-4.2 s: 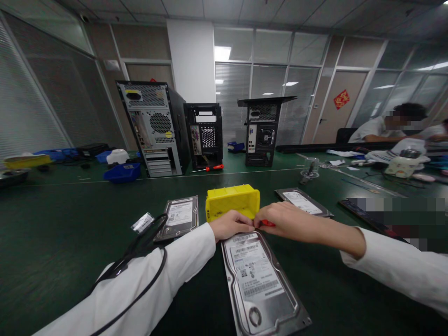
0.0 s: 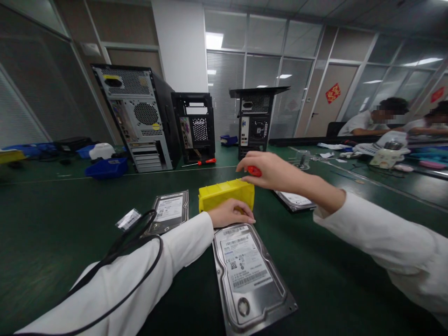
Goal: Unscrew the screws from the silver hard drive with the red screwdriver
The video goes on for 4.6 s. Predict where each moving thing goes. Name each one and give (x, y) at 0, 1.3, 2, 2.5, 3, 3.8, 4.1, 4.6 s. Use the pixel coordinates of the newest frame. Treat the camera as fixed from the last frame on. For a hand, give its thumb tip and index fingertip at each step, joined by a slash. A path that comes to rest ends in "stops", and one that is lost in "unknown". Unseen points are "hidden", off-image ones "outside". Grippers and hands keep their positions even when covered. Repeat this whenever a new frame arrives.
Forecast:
red and black screwdriver: (255, 172) hidden hidden (254, 166) (268, 156) (261, 167) (277, 174) (276, 182)
left hand: (256, 223)/(254, 223) (253, 213)/(256, 208) (253, 214)/(252, 214) (255, 222)/(252, 221) stops

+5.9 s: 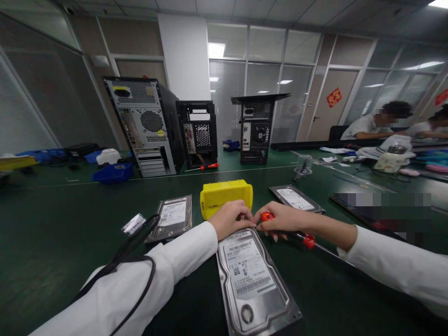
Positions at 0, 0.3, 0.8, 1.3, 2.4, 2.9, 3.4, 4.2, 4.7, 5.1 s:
red and black screwdriver: (306, 240) (307, 240) (308, 219) (278, 187) (267, 184) (258, 183) (254, 185) stops
right hand: (255, 230)/(253, 230) (258, 227)/(256, 227) (263, 194)/(257, 192) (274, 145)/(272, 142) (269, 141)/(266, 140) (257, 149)/(251, 136) (244, 159)/(239, 144) (250, 151)/(240, 140) stops

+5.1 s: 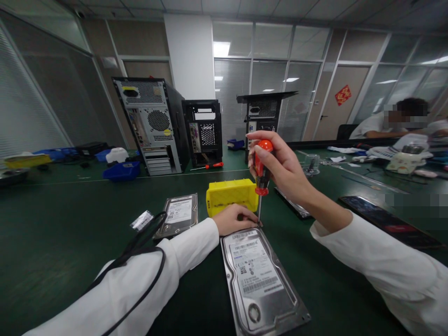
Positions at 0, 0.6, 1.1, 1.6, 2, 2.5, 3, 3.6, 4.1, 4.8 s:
left hand: (257, 226)/(261, 224) (258, 226)/(260, 225) (258, 227)/(261, 225) (257, 226)/(261, 225) (257, 226)/(262, 226) (257, 225)/(262, 225) (253, 219)/(261, 221) (228, 225)/(236, 223) (228, 229)/(226, 234) (225, 232)/(225, 236)
right hand: (258, 150)/(248, 137) (260, 149)/(251, 136) (259, 150)/(246, 135) (256, 151)/(248, 140) (251, 156)/(260, 145) (252, 151)/(260, 146) (253, 150)/(258, 145) (254, 154)/(259, 151) (257, 154)/(261, 151) (260, 150)/(262, 151)

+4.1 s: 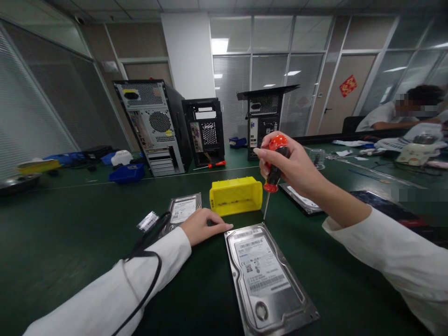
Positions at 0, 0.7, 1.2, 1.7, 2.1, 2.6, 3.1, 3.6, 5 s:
left hand: (232, 228)/(230, 233) (229, 231)/(229, 235) (229, 225)/(231, 229) (270, 228)/(265, 219) (269, 226)/(264, 215) (269, 228)/(265, 211) (266, 228)/(267, 211) (263, 222)/(268, 220) (257, 226)/(270, 222)
right hand: (258, 152)/(263, 148) (261, 147)/(264, 148) (264, 142)/(266, 147) (269, 139)/(263, 145) (272, 136)/(258, 142) (263, 139)/(254, 142) (265, 139)/(263, 141) (267, 137)/(264, 141) (267, 138)/(255, 141)

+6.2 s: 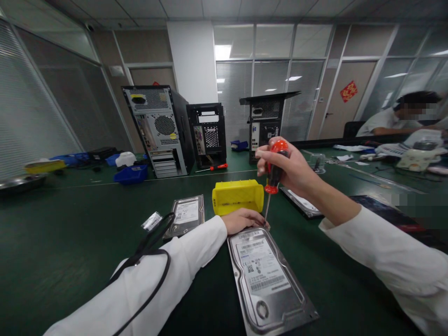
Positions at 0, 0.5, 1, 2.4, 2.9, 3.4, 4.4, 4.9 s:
left hand: (257, 227)/(268, 227) (257, 227)/(268, 227) (259, 224)/(273, 230) (270, 238)/(272, 230) stops
right hand: (262, 154)/(268, 147) (263, 153)/(266, 150) (260, 154)/(266, 149) (265, 145)/(258, 149) (269, 140)/(261, 149) (269, 141)/(260, 148) (265, 148)/(257, 147) (262, 152)/(255, 148)

